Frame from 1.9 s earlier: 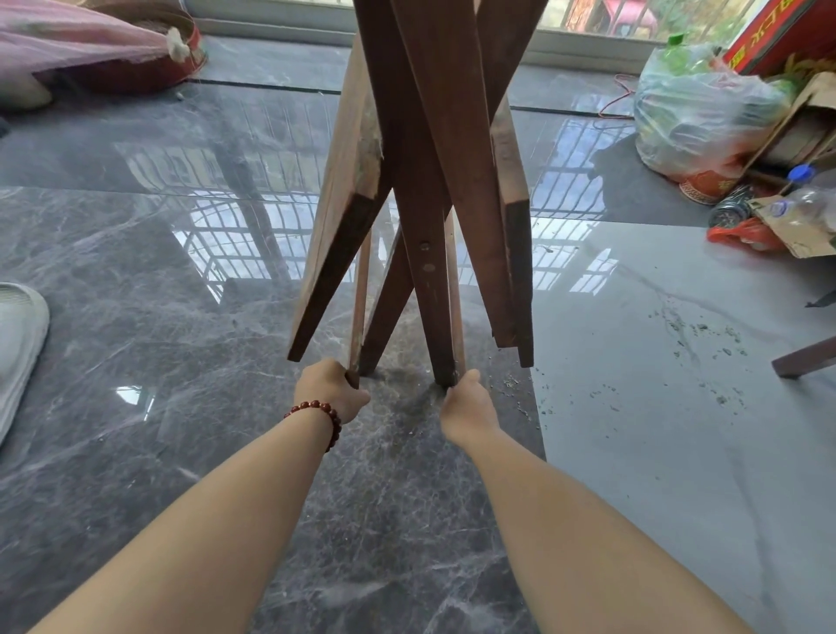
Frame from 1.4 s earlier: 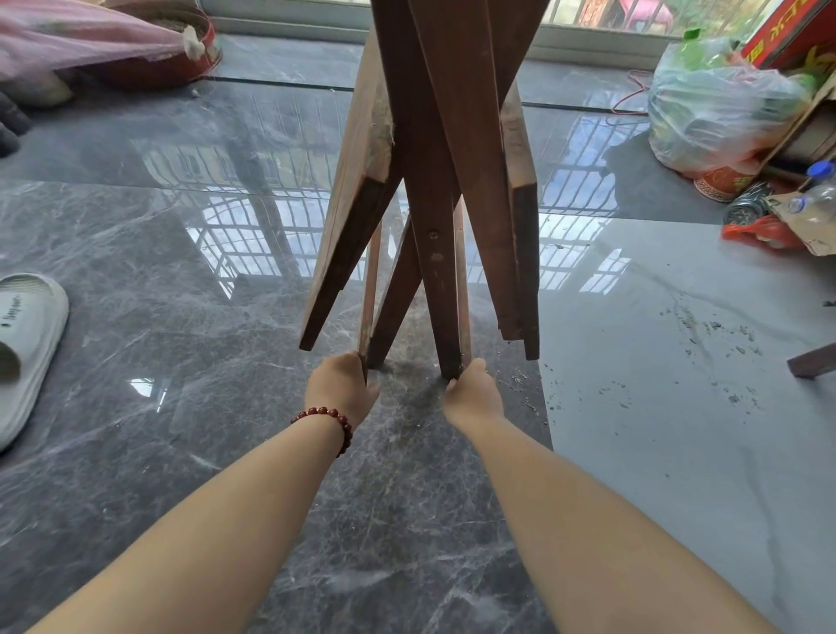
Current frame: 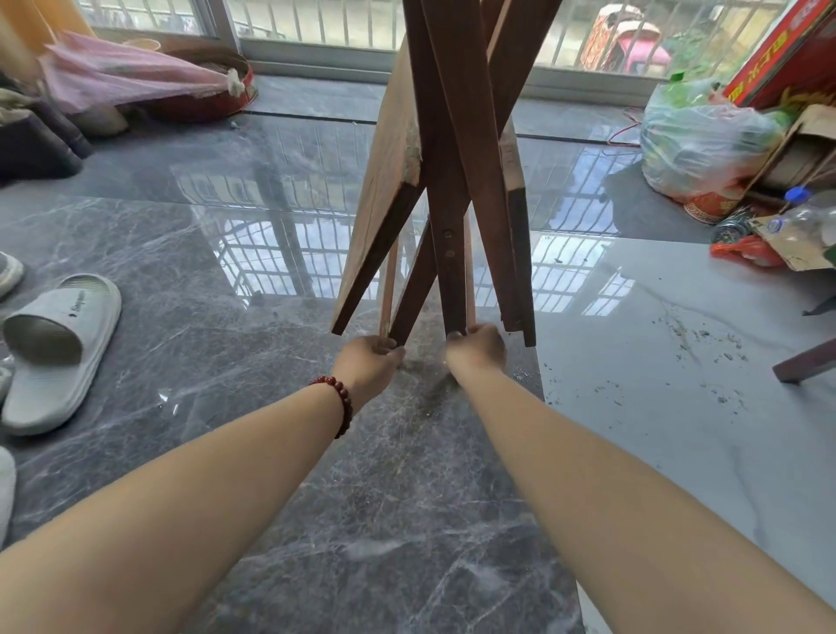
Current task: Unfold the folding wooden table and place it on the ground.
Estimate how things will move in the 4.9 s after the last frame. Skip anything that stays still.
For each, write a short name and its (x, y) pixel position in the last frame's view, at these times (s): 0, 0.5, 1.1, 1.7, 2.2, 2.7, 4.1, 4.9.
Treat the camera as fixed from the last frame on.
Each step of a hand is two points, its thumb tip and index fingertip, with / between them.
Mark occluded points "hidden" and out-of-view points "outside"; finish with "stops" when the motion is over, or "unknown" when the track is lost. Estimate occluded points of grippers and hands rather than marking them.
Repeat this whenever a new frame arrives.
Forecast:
folding wooden table: (447, 163) (448, 159) (444, 149) (437, 137) (441, 144) (450, 154) (444, 71) (415, 57)
left hand: (401, 344)/(393, 343) (338, 364)/(358, 345) (312, 275)/(350, 279) (298, 247)/(347, 262) (349, 226)/(371, 227) (379, 213)/(389, 220) (331, 141)/(335, 150) (267, 119)/(268, 154)
right hand: (453, 333)/(460, 332) (321, 305)/(335, 302) (295, 278)/(298, 284) (309, 201)/(311, 222) (421, 176)/(412, 196) (539, 190)/(471, 204) (548, 145)/(519, 160) (583, 127)/(557, 153)

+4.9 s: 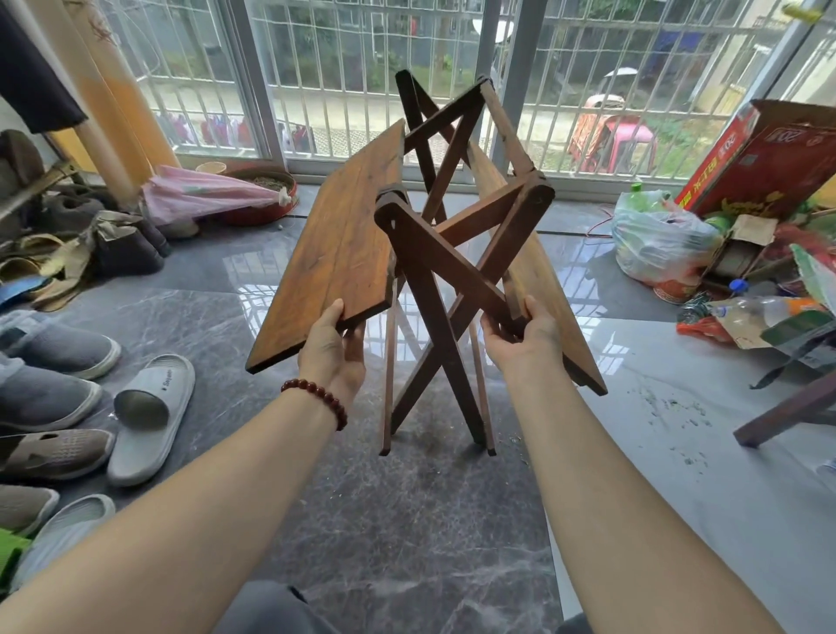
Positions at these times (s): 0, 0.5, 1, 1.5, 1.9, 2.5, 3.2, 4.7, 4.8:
folding wooden table: (428, 261) (427, 256) (427, 258) (440, 249) (444, 241) (454, 246) (454, 247) (467, 188) (467, 173)
left hand: (348, 299)/(343, 308) (348, 293)/(338, 307) (381, 288)/(382, 296) (368, 268)/(365, 272) (365, 257)/(349, 269) (367, 264)/(345, 279) (358, 257)/(330, 270) (342, 225)/(291, 239) (340, 224)/(294, 241)
right hand: (524, 297)/(512, 306) (530, 290)/(517, 297) (517, 282)/(508, 284) (544, 255)/(552, 257) (553, 256)/(544, 253) (574, 245)/(567, 239) (570, 245)/(572, 248) (615, 162)/(620, 154) (611, 136)/(625, 131)

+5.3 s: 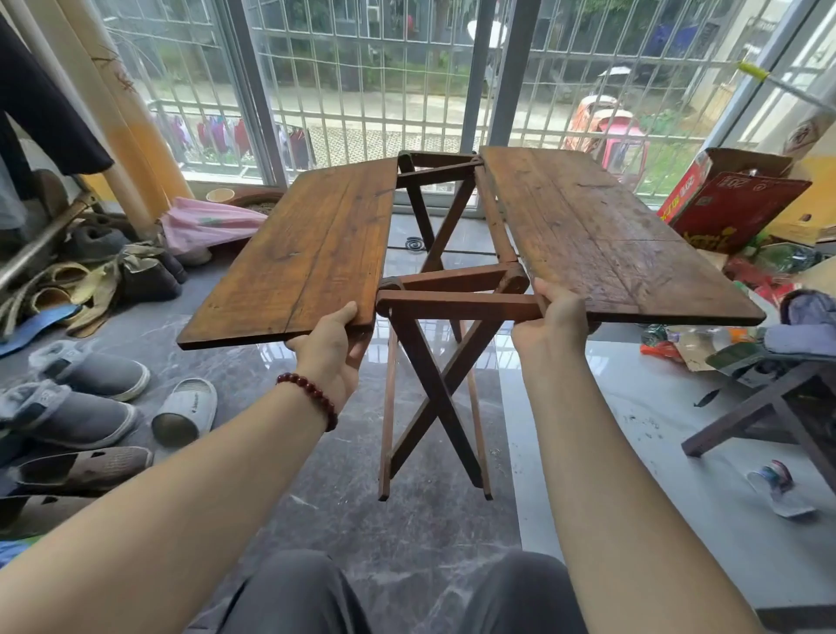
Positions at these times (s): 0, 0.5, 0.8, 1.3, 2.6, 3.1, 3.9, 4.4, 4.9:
folding wooden table: (447, 278) (442, 292) (441, 286) (444, 277) (445, 262) (412, 256) (406, 270) (404, 277) (403, 299)
left hand: (356, 306)/(330, 316) (357, 312)/(338, 313) (349, 314)/(332, 319) (341, 311)/(322, 323) (349, 359)/(334, 373) (386, 384)/(373, 390) (384, 398)/(373, 399) (367, 422)/(366, 438) (379, 455)/(368, 477)
right hand: (527, 279)/(544, 280) (525, 295)/(542, 294) (524, 292)/(535, 287) (522, 299)/(528, 301) (530, 353)/(537, 359) (448, 376)/(445, 381) (443, 391)/(448, 385) (441, 409)/(442, 412) (435, 446)/(442, 455)

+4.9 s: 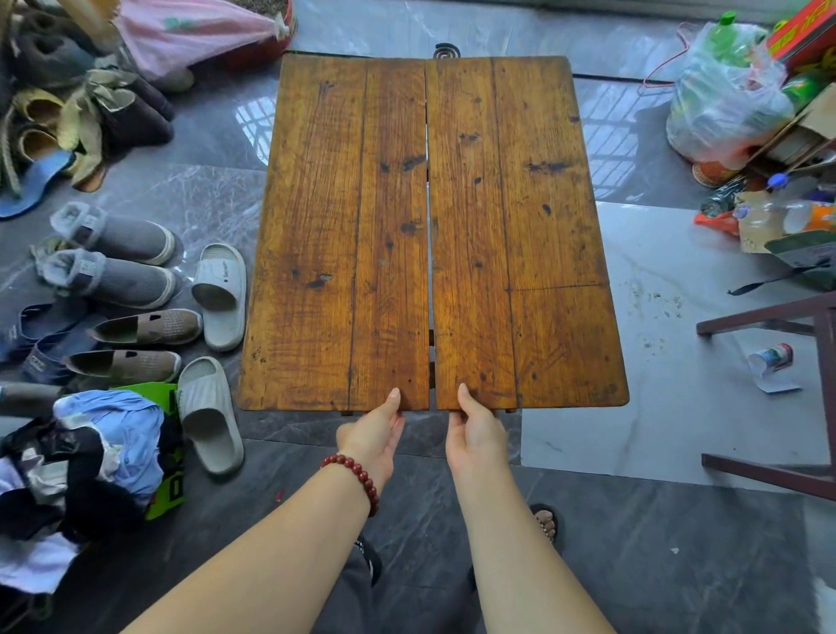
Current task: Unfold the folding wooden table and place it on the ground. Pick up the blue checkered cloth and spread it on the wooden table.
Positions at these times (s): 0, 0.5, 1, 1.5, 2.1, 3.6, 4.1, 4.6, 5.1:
left hand: (404, 396)/(395, 404) (405, 410)/(395, 422) (409, 416)/(406, 426) (443, 425)/(445, 433) (442, 417)/(439, 426) (364, 292)/(374, 292) (399, 209)/(399, 207) (378, 178)/(375, 170) (335, 160)/(335, 151)
right hand: (456, 386)/(462, 384) (450, 404)/(457, 401) (451, 402)/(461, 407) (503, 406)/(503, 414) (503, 404)/(501, 413) (400, 330)/(401, 331) (426, 224)/(429, 219) (427, 182)/(430, 171) (360, 180)/(368, 146)

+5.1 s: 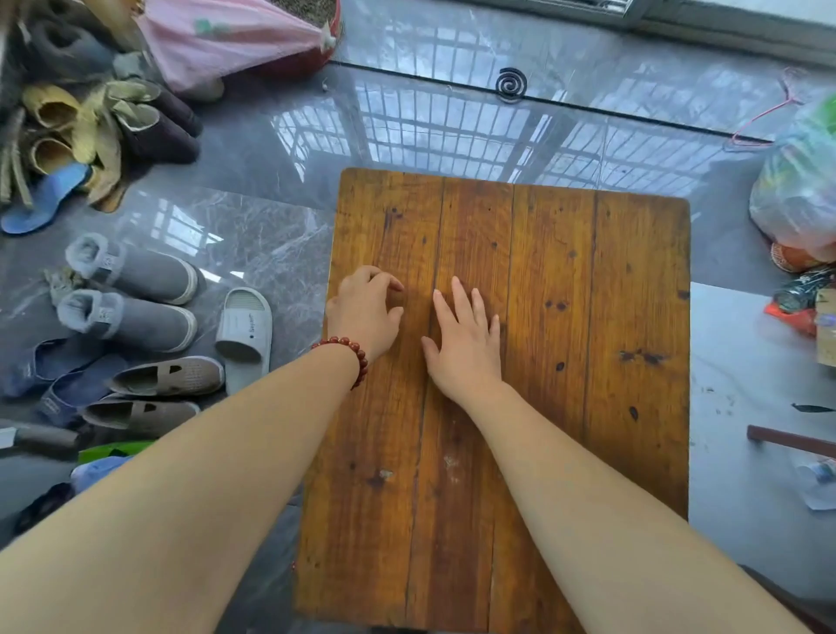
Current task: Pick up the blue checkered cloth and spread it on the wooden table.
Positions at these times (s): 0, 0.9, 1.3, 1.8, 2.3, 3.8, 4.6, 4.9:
left hand: (399, 302)/(399, 287) (423, 265)/(361, 199) (454, 243)/(399, 177) (519, 346)/(511, 286) (542, 399)/(550, 318) unknown
right hand: (427, 331)/(439, 285) (424, 279)/(447, 237) (467, 284)/(496, 244) (522, 344)/(558, 303) (554, 397)/(579, 339) unknown

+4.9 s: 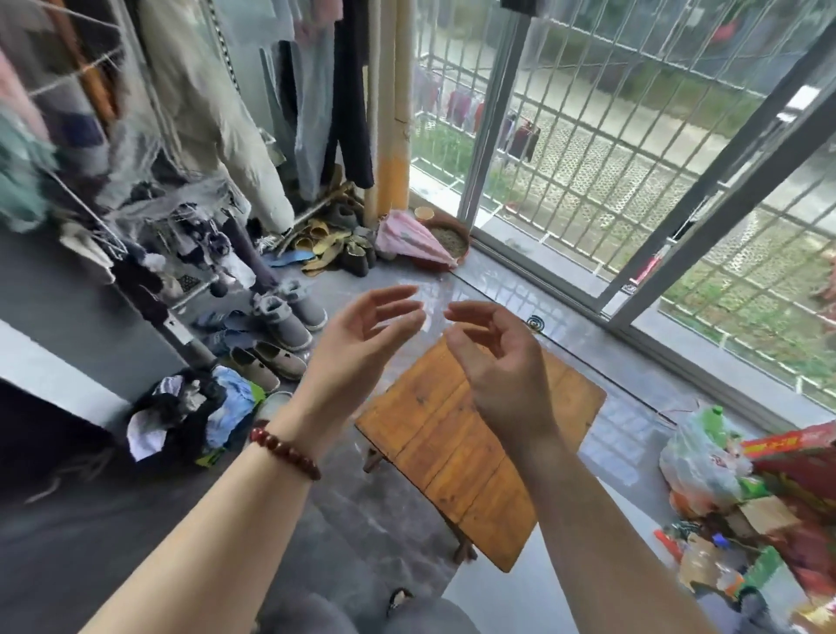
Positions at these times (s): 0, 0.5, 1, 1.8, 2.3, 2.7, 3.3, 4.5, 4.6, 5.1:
left hand: (426, 314)/(423, 286) (132, 376)/(124, 352) outside unknown
right hand: (449, 323)/(449, 309) (166, 371)/(147, 349) outside unknown

